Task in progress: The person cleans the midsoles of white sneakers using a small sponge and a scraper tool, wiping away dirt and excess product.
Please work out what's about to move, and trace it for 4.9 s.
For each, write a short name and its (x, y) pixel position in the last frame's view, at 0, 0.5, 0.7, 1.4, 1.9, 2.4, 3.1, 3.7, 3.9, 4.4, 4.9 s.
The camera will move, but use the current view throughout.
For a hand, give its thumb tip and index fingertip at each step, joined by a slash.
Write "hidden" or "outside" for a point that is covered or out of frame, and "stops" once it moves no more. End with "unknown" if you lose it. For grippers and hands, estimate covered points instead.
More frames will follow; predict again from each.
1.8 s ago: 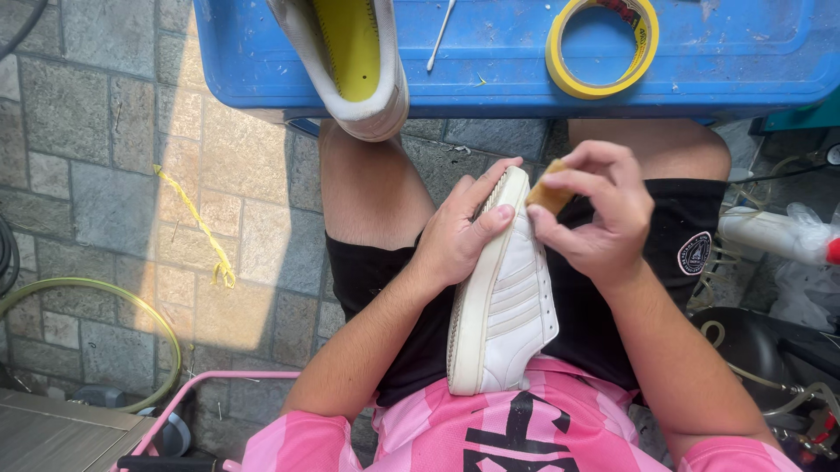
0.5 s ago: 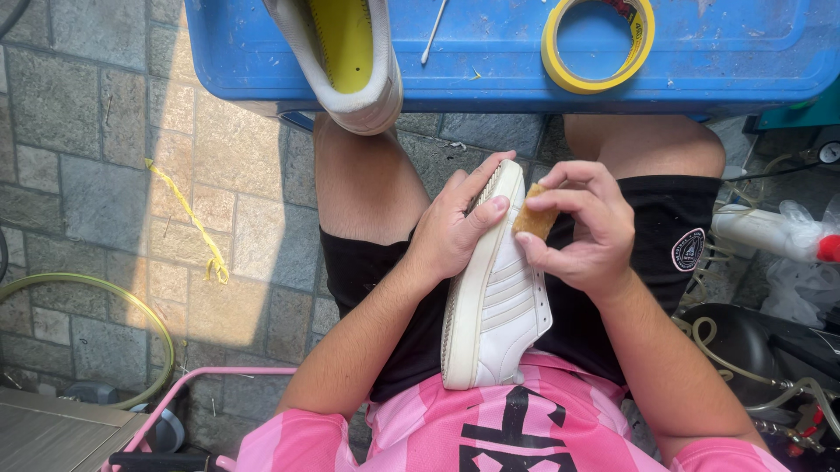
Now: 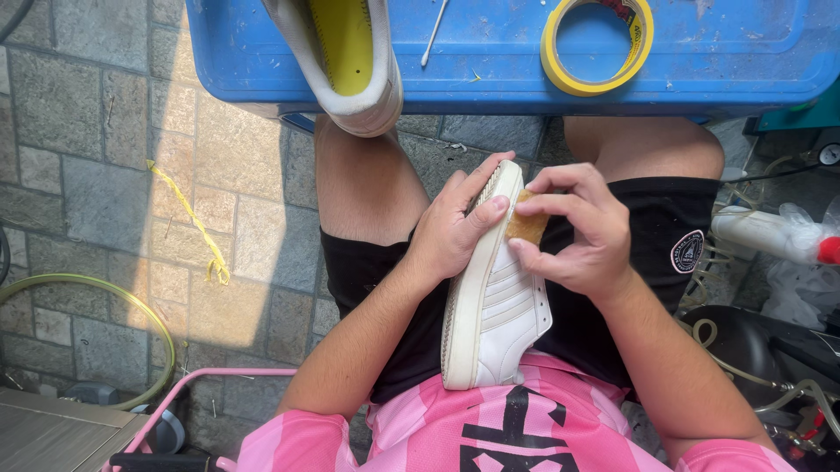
white sneaker with side stripes: (493, 283) (492, 284) (493, 282) (493, 285) (488, 281) (481, 281) (497, 282) (505, 278) (514, 281) (512, 284) (523, 244)
small tan sponge block: (528, 220) (515, 245) (521, 232) (533, 210) (528, 271) (507, 290) (576, 233) (575, 223) (586, 213) (585, 213) (622, 198)
left hand: (505, 202)/(504, 151) (502, 204)/(502, 154) (501, 204)/(500, 154) (500, 205)/(501, 152) (499, 198)/(498, 150) (505, 197)/(496, 150) (496, 201)/(501, 146) (508, 253)/(497, 164) (522, 247)/(512, 172) (518, 254)/(508, 185) (499, 276)/(498, 216)
right hand: (516, 242)/(527, 208) (504, 259)/(515, 229) (506, 248)/(519, 217) (516, 235)/(530, 202) (512, 292)/(515, 266) (502, 298)/(505, 266) (547, 252)/(568, 220) (605, 218)/(561, 200) (617, 191)/(569, 210) (557, 209)/(554, 210) (581, 190)/(592, 197)

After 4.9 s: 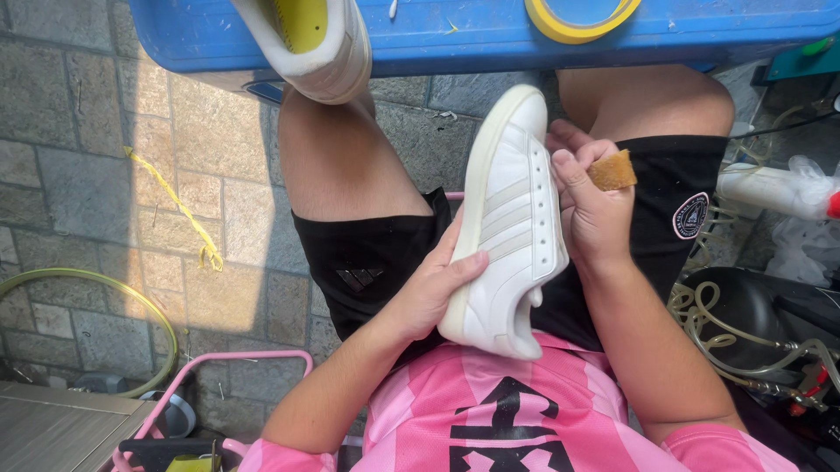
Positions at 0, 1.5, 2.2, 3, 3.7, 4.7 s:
white sneaker with side stripes: (509, 226) (526, 234) (505, 238) (487, 224) (487, 218) (494, 220)
small tan sponge block: (612, 172) (653, 278) (621, 246) (522, 224) (519, 210) (537, 211)
left hand: (484, 260)/(483, 197) (514, 318)/(488, 229) (515, 297)/(479, 199) (508, 270)/(482, 195) (517, 265)/(483, 186) (518, 269)/(487, 184)
right hand: (568, 166)/(580, 173) (595, 287)/(612, 262) (617, 251)/(596, 237) (535, 270)/(526, 214) (510, 250)/(513, 196) (525, 250)/(530, 202)

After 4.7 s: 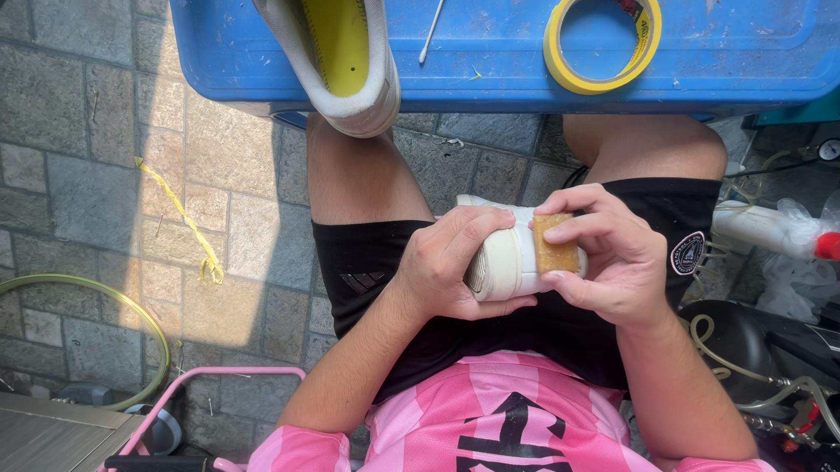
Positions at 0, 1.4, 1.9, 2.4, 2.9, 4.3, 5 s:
white sneaker with side stripes: (512, 249) (512, 251) (512, 251) (517, 256) (518, 254) (544, 59) (537, 45)
small tan sponge block: (555, 244) (542, 247) (539, 239) (551, 241) (554, 249) (619, 114) (584, 150)
left hand: (532, 297)/(508, 215) (531, 295)/(511, 216) (532, 296)/(508, 218) (536, 299)/(516, 219) (530, 296)/(516, 218) (558, 257)/(531, 42) (526, 232)/(519, 34)
right hand: (542, 281)/(549, 235) (530, 285)/(534, 243) (527, 275)/(531, 236) (537, 280)/(541, 241) (535, 285)/(542, 248) (575, 236)/(641, 163) (533, 231)/(574, 211)

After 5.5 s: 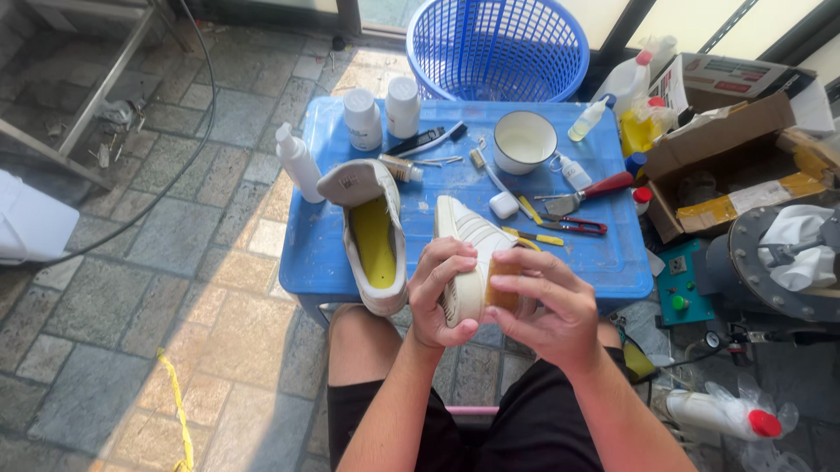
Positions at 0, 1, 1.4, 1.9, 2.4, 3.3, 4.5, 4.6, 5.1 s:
white sneaker with side stripes: (474, 256) (474, 258) (475, 255) (474, 255) (465, 342) (449, 388) (460, 363) stops
small tan sponge block: (503, 285) (496, 310) (493, 313) (501, 329) (579, 375) (487, 262) stops
yellow-handled scraper blade: (541, 237) (541, 237) (541, 237) (541, 237) (541, 237) (556, 251) (482, 348) stops
left hand: (479, 320)/(471, 258) (475, 306)/(469, 248) (475, 304)/(470, 245) (475, 302)/(469, 242) (416, 384)/(445, 293) (411, 361)/(458, 336) (443, 334)/(479, 317) stops
right hand: (488, 315)/(496, 287) (483, 330)/(487, 306) (484, 332)/(487, 309) (487, 348)/(489, 333) (586, 397)/(580, 347) (554, 253)/(548, 241) (486, 356)/(476, 341) stops

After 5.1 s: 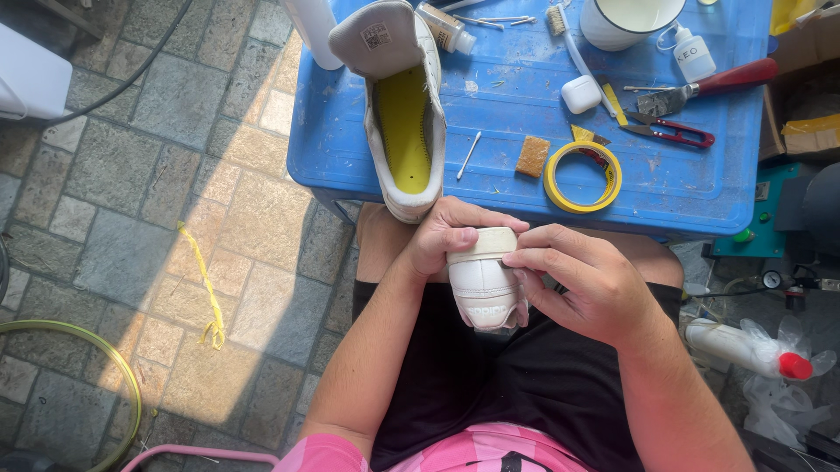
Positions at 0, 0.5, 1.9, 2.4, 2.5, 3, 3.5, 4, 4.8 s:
white sneaker with side stripes: (486, 277) (486, 277) (487, 275) (488, 273) (488, 273) (493, 276) (489, 277) (498, 267) (502, 258)
yellow-handled scraper blade: (521, 265) (523, 265) (531, 256) (532, 252) (532, 252) (547, 250) (542, 264) (599, 207) (641, 168)
left hand: (474, 239)/(516, 225) (474, 235)/(516, 225) (474, 228)/(515, 224) (476, 228)/(516, 223) (475, 228)/(515, 223) (485, 236)/(518, 225) (478, 235)/(520, 227) (472, 231)/(514, 217) (489, 277)/(486, 220)
right hand: (518, 272)/(511, 255) (519, 272)/(509, 252) (519, 265)/(504, 250) (519, 262)/(504, 246) (519, 261)/(505, 245) (529, 256)/(519, 239) (524, 273)/(516, 253) (586, 206)/(588, 195) (523, 175)/(531, 151)

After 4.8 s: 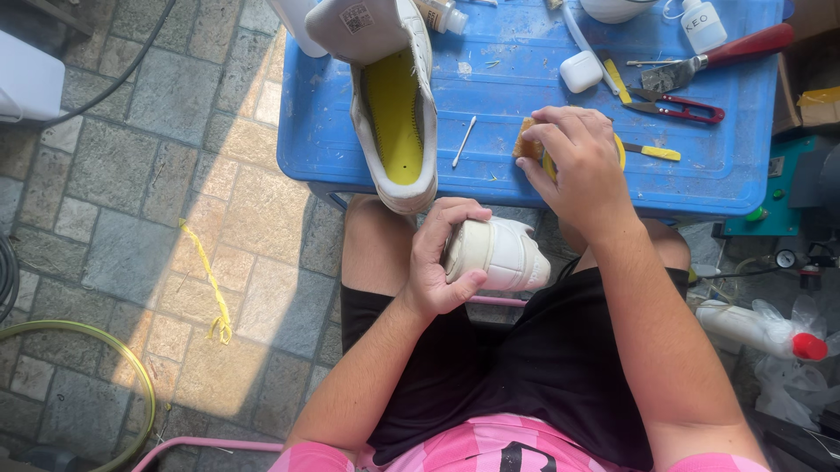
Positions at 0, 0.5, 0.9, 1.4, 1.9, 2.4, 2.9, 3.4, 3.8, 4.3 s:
white sneaker with side stripes: (497, 254) (487, 247) (486, 245) (483, 245) (487, 250) (488, 251) (491, 248) (490, 242) stops
small tan sponge block: (528, 140) (511, 233) (509, 231) (510, 269) (513, 226) (514, 226) (521, 225) (518, 241) (509, 238) (503, 241)
left hand: (484, 275)/(480, 215) (486, 260)/(473, 209) (487, 257)/(475, 210) (485, 244)/(476, 207) (489, 253)/(479, 212) (490, 253)/(480, 212) (491, 249)/(483, 210) (486, 243)/(480, 206) stops
right hand: (519, 164)/(527, 138) (515, 257)/(506, 225) (504, 255)/(507, 223) (505, 289)/(508, 260) (506, 250)/(508, 218) (508, 250)/(511, 219) (512, 250)/(515, 220) (511, 266)/(513, 237) (504, 263)/(507, 234) (499, 267)/(502, 238)

